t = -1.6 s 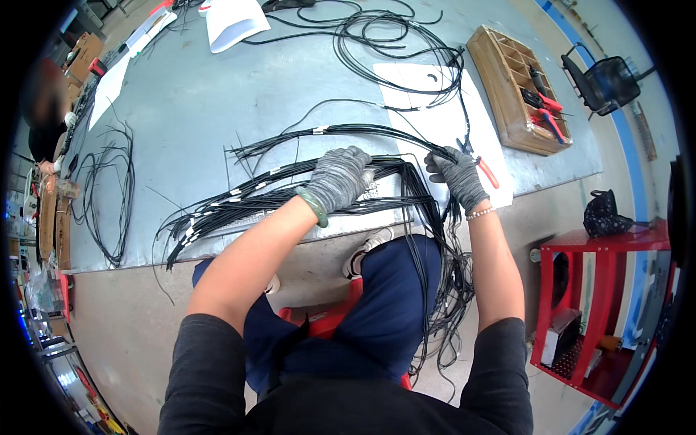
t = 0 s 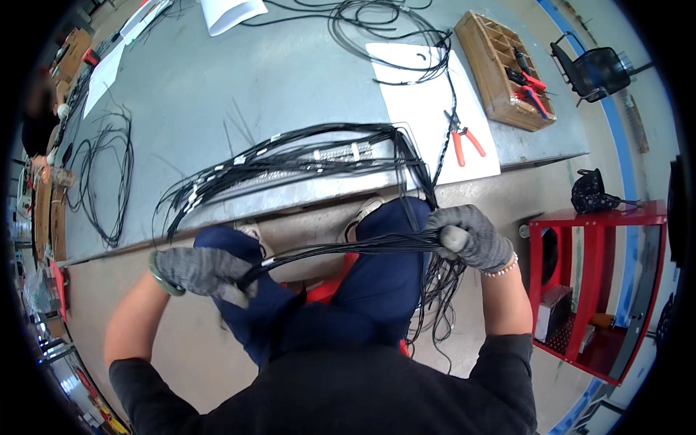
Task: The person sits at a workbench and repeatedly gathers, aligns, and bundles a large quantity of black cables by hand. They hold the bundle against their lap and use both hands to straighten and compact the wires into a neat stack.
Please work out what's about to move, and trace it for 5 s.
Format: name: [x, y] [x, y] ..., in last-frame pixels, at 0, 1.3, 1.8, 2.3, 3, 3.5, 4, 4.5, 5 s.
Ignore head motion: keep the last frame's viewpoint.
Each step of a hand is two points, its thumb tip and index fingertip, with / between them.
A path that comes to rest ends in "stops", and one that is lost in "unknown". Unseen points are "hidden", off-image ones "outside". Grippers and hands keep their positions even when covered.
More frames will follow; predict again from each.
thin bundle of black cables: [381, 244] [384, 255] [383, 254] [380, 257] [378, 273] [378, 275] [377, 294] [379, 289] [368, 273]
left hand: [249, 305]/[255, 291] [367, 274]/[374, 254] [375, 274]/[369, 253] [369, 272]/[368, 247] [369, 293]/[370, 263] [364, 290]/[364, 275] [359, 304]/[362, 293] [365, 294]/[359, 287] [353, 277]/[352, 272]
right hand: [444, 234]/[429, 233] [395, 250]/[401, 272] [391, 261]/[385, 234] [388, 272]/[384, 256] [384, 280]/[389, 272] [378, 292]/[379, 270] [385, 302]/[392, 294] [387, 282]/[385, 277] [380, 275]/[375, 260]

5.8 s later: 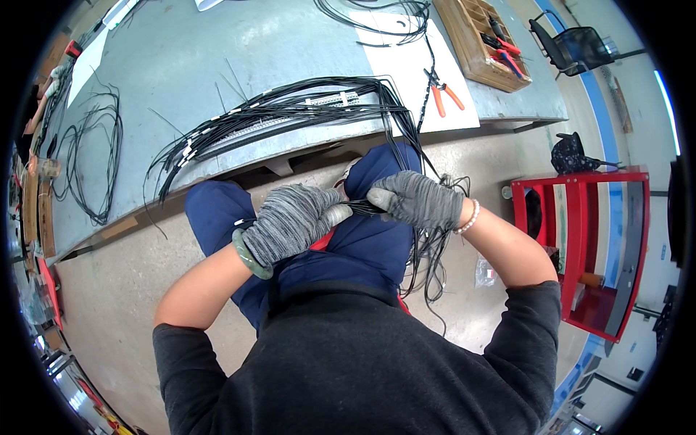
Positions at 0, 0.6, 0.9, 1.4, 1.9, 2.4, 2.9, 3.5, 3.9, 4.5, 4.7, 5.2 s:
thin bundle of black cables: [360, 206] [354, 201] [355, 200] [350, 196] [360, 201] [341, 133] [303, 84] [300, 85] [304, 81] [330, 74] [357, 95] [382, 189]
left hand: [338, 214]/[340, 202] [346, 210]/[339, 206] [344, 208]/[337, 200] [342, 204]/[341, 191] [268, 231]/[278, 220] [188, 165]/[185, 183] [194, 122]/[193, 137] [200, 117]/[201, 127] [198, 115]/[199, 127] [184, 121]/[183, 140] [176, 204]/[179, 199] [377, 206]/[371, 186]
right hand: [367, 209]/[373, 205] [362, 202]/[369, 198] [365, 206]/[369, 200] [360, 197]/[365, 191] [401, 199]/[401, 197] [411, 132]/[411, 135] [380, 85]/[386, 89] [400, 85]/[405, 93] [393, 84]/[397, 87] [400, 86]/[400, 88] [421, 109]/[420, 113] [391, 196]/[388, 188]

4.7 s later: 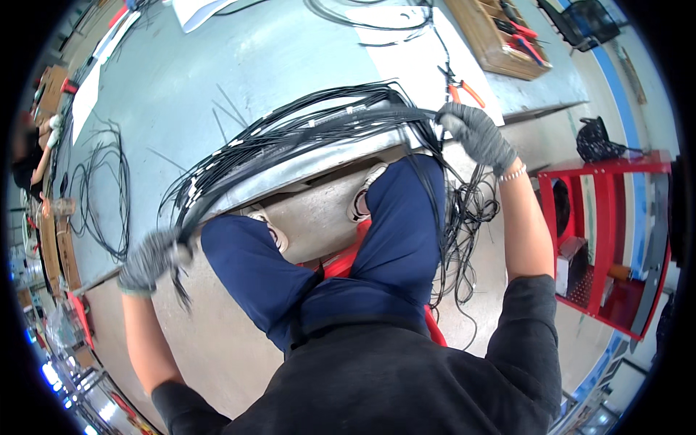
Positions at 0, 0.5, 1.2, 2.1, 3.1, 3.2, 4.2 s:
thin bundle of black cables: [364, 115] [401, 226] [399, 236] [391, 229] [404, 237] [404, 237] [389, 224]
left hand: [188, 252]/[191, 243] [396, 246]/[390, 219] [401, 259]/[393, 219] [395, 256]/[385, 210] [389, 256]/[401, 229] [389, 257]/[397, 229] [385, 242]/[381, 214]
right hand: [440, 121]/[440, 124] [412, 235]/[408, 223] [406, 233]/[415, 224] [397, 223]/[404, 216] [416, 248]/[411, 241] [414, 247]/[417, 239] [388, 236]/[394, 218]

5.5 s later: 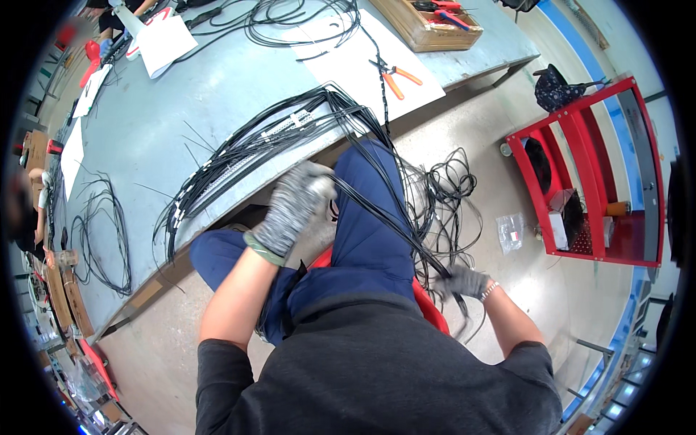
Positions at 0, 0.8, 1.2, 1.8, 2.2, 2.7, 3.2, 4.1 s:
thin bundle of black cables: [364, 202] [373, 129] [366, 107] [354, 93] [334, 93] hidden hidden hidden
thick bundle of black cables: [302, 102] [302, 102] [302, 102] [302, 102] [302, 102] [311, 95] [315, 102] [336, 88]
left hand: [328, 183]/[332, 175] [340, 125]/[333, 109] [341, 114]/[339, 110] [350, 140]/[328, 101] [347, 148]/[324, 122] [280, 110]/[274, 103] [291, 117]/[284, 95] [320, 101]/[315, 79]
right hand: [436, 296]/[440, 294] [382, 132]/[384, 133] [375, 109]/[381, 108] [365, 98]/[369, 91] [346, 90]/[352, 83] [332, 90]/[343, 76] [335, 101]/[346, 92] [335, 95]/[342, 79]

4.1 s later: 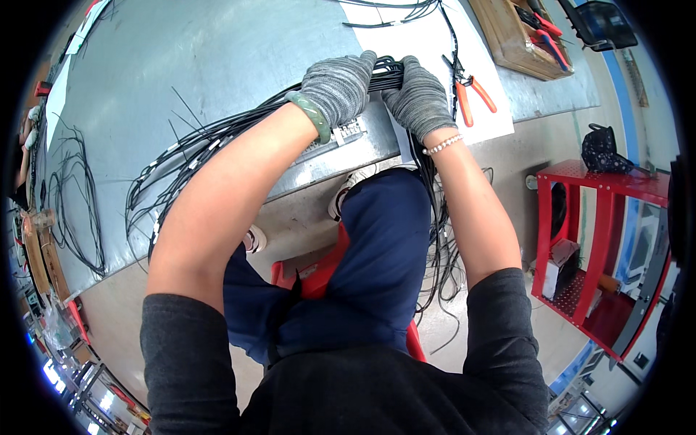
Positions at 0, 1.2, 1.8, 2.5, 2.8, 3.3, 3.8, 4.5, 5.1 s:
thick bundle of black cables: [385, 74] [392, 66] [376, 57] [370, 66] [367, 66] [363, 62] [381, 71] [362, 78] [312, 77]
left hand: [364, 95]/[364, 61] [367, 76]/[384, 54] [373, 85]/[386, 51] [336, 81]/[348, 44] [351, 86]/[354, 44] [353, 78]/[367, 49] [356, 80]/[365, 63] [346, 79]/[339, 55] [213, 158]/[198, 125]
right hand: [386, 91]/[401, 71] [381, 109]/[391, 95] [378, 82]/[364, 95] [345, 90]/[376, 66] [369, 83]/[387, 40] [369, 75]/[380, 18] [429, 228]/[428, 230] [349, 156]/[366, 153] [327, 100]/[332, 114]

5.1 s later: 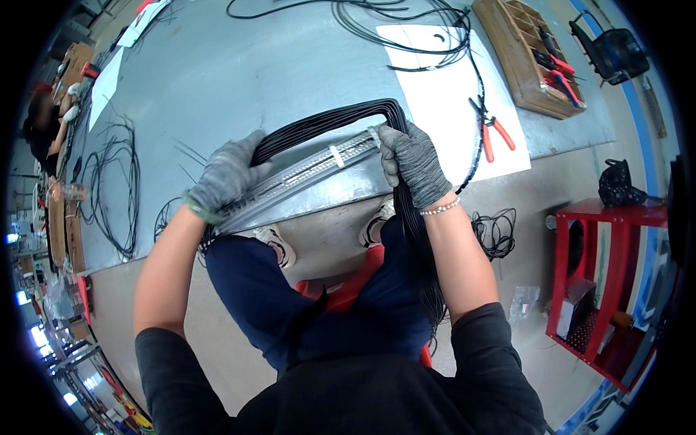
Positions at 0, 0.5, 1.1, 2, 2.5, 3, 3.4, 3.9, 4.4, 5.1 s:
thick bundle of black cables: [364, 110] [329, 153] [294, 154] [322, 261] [336, 277] [349, 274] [359, 275] [352, 278] [363, 266] [371, 272]
left hand: [274, 165]/[261, 135] [258, 210]/[248, 184] [215, 228]/[201, 202] [304, 273]/[316, 254] [330, 309]/[338, 276] [343, 293]/[340, 268] [336, 275]/[335, 253] [344, 287]/[342, 268] [354, 267]/[351, 253] [353, 267]/[350, 252]
right hand: [377, 130]/[379, 141] [354, 159]/[360, 167] [315, 170]/[321, 177] [331, 293]/[343, 276] [367, 310]/[376, 301] [380, 296]/[394, 285] [439, 363]/[448, 354] [377, 315]/[390, 292] [377, 298]/[391, 287] [381, 293]/[393, 281]

